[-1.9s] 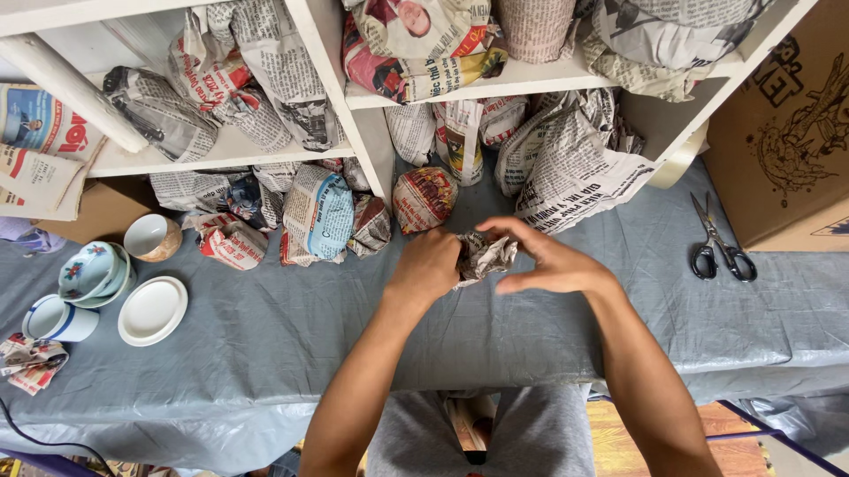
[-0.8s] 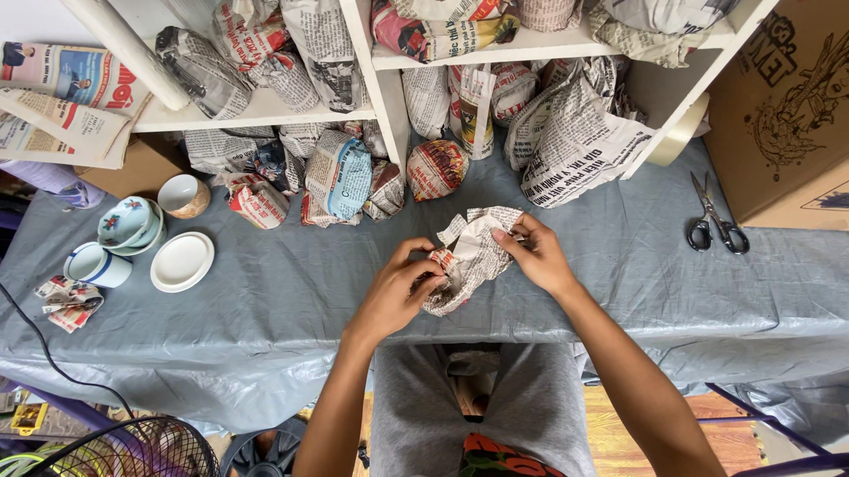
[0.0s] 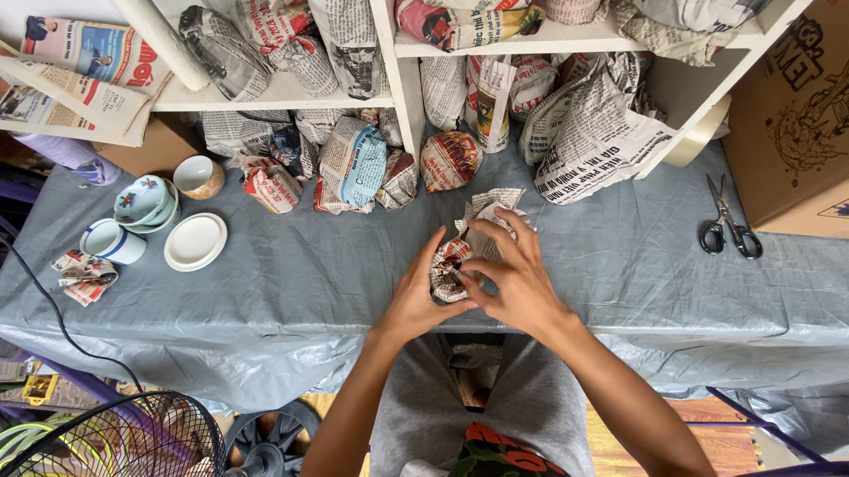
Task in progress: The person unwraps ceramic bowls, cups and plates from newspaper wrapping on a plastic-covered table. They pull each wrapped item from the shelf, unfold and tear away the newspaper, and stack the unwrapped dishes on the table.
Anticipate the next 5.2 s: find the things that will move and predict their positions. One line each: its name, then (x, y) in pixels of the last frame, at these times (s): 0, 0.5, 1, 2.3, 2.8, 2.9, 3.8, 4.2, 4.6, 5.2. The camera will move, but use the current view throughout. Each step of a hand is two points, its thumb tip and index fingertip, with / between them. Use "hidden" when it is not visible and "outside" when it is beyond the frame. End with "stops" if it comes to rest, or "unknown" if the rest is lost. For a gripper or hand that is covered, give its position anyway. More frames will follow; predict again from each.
black-and-white newspaper sheet: (471, 248) (463, 241) (472, 236) (462, 259) (451, 292) (447, 286) (451, 274) (438, 270) (412, 272) (405, 262)
white cup with blue flowers: hidden hidden hidden (450, 263) (447, 264) (447, 264) (447, 264) (435, 258) (317, 224) (182, 154)
left hand: (474, 305)/(439, 226) (480, 293)/(423, 221) (473, 289)/(432, 228) (458, 314)/(470, 288) (402, 287)/(414, 251) (401, 280)/(421, 236) (415, 308)/(406, 238) (412, 310)/(401, 237) (373, 312)/(359, 247) (369, 312)/(355, 245)
right hand: (473, 287)/(473, 276) (462, 268)/(467, 268) (435, 271)/(429, 257) (505, 342)/(484, 329) (485, 310)/(483, 299) (484, 296)/(480, 278) (510, 322)/(507, 241) (439, 287)/(441, 272) (327, 247)/(327, 231) (179, 171)/(190, 160)

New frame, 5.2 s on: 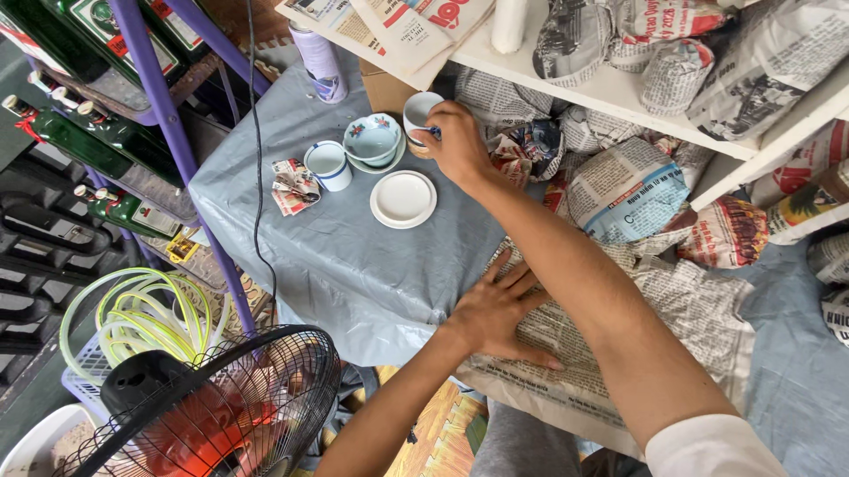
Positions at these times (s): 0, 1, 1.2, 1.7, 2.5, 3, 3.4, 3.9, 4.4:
black-and-white newspaper sheet: (617, 342) (603, 337) (639, 366) (757, 436) (716, 395) (700, 403) (731, 416) (732, 419) (737, 410)
left hand: (550, 374)/(553, 288) (537, 343)/(559, 286) (567, 375)/(584, 310) (594, 473)/(630, 406) (588, 355)/(578, 354) (587, 349)/(573, 333) (646, 400)/(682, 387) (672, 418)/(681, 363) (644, 400)/(633, 341)
right hand: (413, 134)/(426, 126) (500, 410)/(514, 327) (599, 439)/(585, 375) outside/(733, 460) outside (808, 442)/outside (712, 429)/(725, 396) (712, 447)/(747, 386) (685, 466)/(730, 419)

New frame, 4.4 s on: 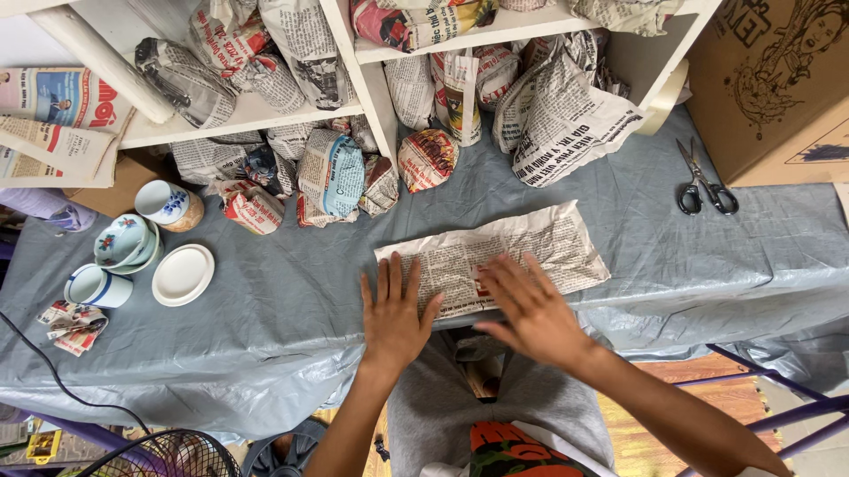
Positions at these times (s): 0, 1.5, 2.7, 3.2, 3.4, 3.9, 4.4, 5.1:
black-and-white newspaper sheet: (491, 262) (480, 247) (482, 235) (467, 237) (458, 235) (468, 242) (539, 247) (631, 150)
left hand: (440, 296)/(415, 260) (448, 280)/(470, 262) (445, 246)/(465, 244) (444, 231)/(432, 228) (443, 236)/(418, 211) (478, 283)/(460, 230) (526, 251)/(522, 242) (601, 176)/(593, 138)
right hand: (479, 322)/(483, 272) (512, 274)/(489, 247) (513, 253)/(513, 246) (492, 223)/(497, 207) (459, 274)/(455, 231) (472, 288)/(481, 225) (555, 256)/(561, 232) (637, 172)/(642, 149)

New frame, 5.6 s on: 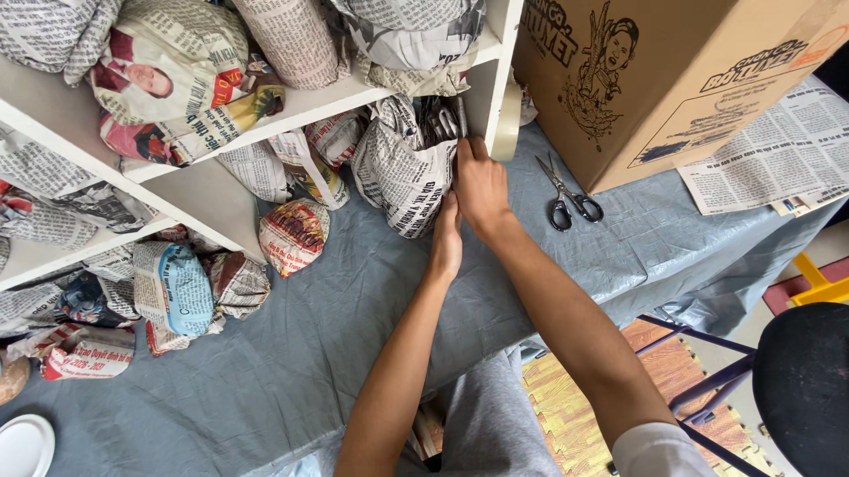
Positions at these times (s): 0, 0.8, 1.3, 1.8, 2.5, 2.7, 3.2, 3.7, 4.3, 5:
red and yellow printed newspaper sheet: (295, 236) (295, 236) (290, 224) (292, 260) (349, 353) (343, 356) (325, 372) (329, 382) (351, 365) (336, 362)
left hand: (447, 192)/(451, 170) (466, 253)/(469, 247) (302, 253)/(292, 239) (240, 265)/(290, 247) (335, 359)/(324, 354) (336, 365)/(326, 358) (260, 409)/(259, 399) (265, 408)/(273, 398) (318, 374)/(309, 369) (279, 362)/(249, 345)
right hand: (464, 168)/(463, 146) (474, 214)/(490, 209) (315, 235)/(319, 218) (331, 280)/(316, 268) (405, 358)/(380, 346) (399, 372)/(373, 348) (386, 369)/(372, 336) (388, 377)/(366, 331) (415, 368)/(401, 365) (434, 382)/(430, 371)

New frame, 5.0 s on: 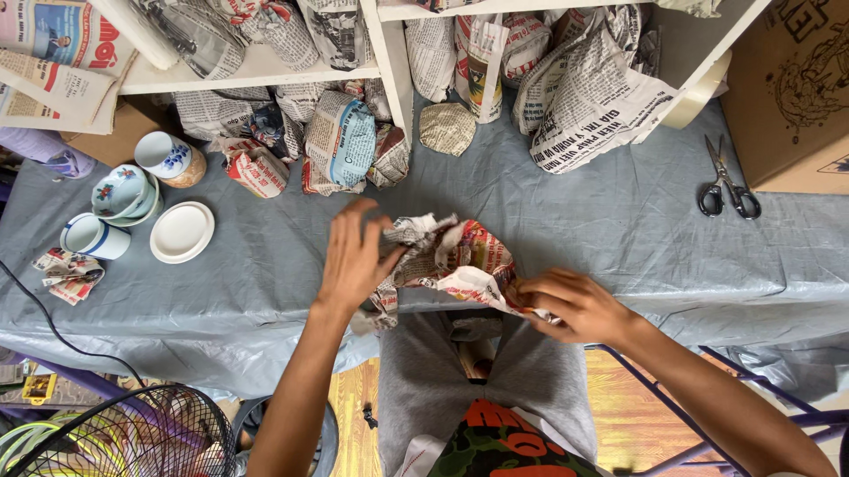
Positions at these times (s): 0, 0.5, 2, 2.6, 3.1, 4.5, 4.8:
red and yellow printed newspaper sheet: (448, 265) (447, 265) (454, 262) (364, 256) (345, 245) (413, 242) (410, 244)
small white plate with red and blue motif: hidden hidden (471, 261) (326, 241) (166, 218) (173, 225) (173, 225)
left hand: (398, 247)/(384, 222) (424, 267)/(392, 257) (456, 302)/(452, 279) (327, 275)/(314, 270) (194, 233)/(170, 226) (359, 284)/(336, 276) (335, 294)/(330, 282)
right hand: (524, 318)/(525, 306) (533, 327)/(505, 302) (493, 301)/(472, 264) (378, 296)/(359, 224) (335, 318)/(318, 247) (433, 327)/(391, 327) (433, 318)/(423, 308)

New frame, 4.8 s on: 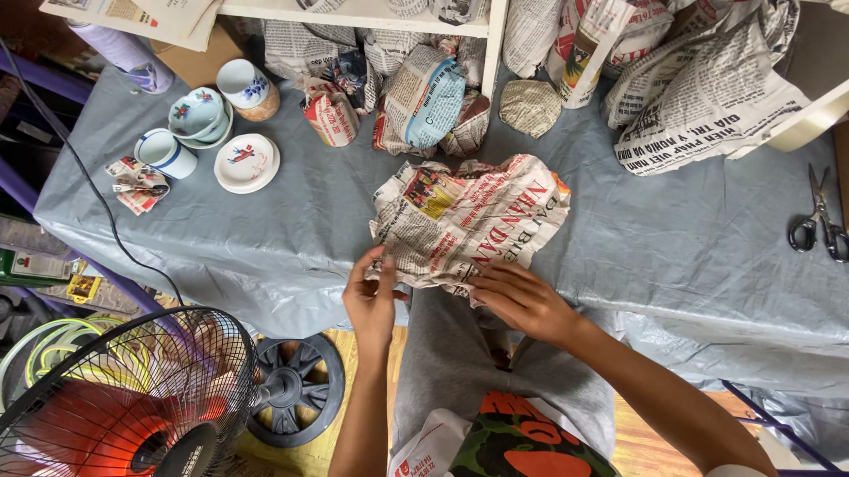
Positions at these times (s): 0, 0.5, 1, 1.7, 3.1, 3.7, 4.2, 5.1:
red and yellow printed newspaper sheet: (471, 225) (459, 237) (481, 258) (491, 247) (517, 237) (511, 246) (512, 232) (505, 230)
left hand: (389, 261)/(385, 248) (374, 264)/(367, 248) (398, 315)/(412, 271) (423, 237)/(418, 240) (456, 239)/(473, 227) (481, 240)/(495, 236) (469, 310)/(463, 231) (472, 234)/(471, 239)
right hand: (483, 304)/(477, 292) (490, 305)/(472, 294) (536, 311)/(527, 292) (556, 230)/(559, 215) (509, 289)/(478, 278) (488, 316)/(466, 296) (548, 239)/(533, 240) (544, 243)/(533, 234)

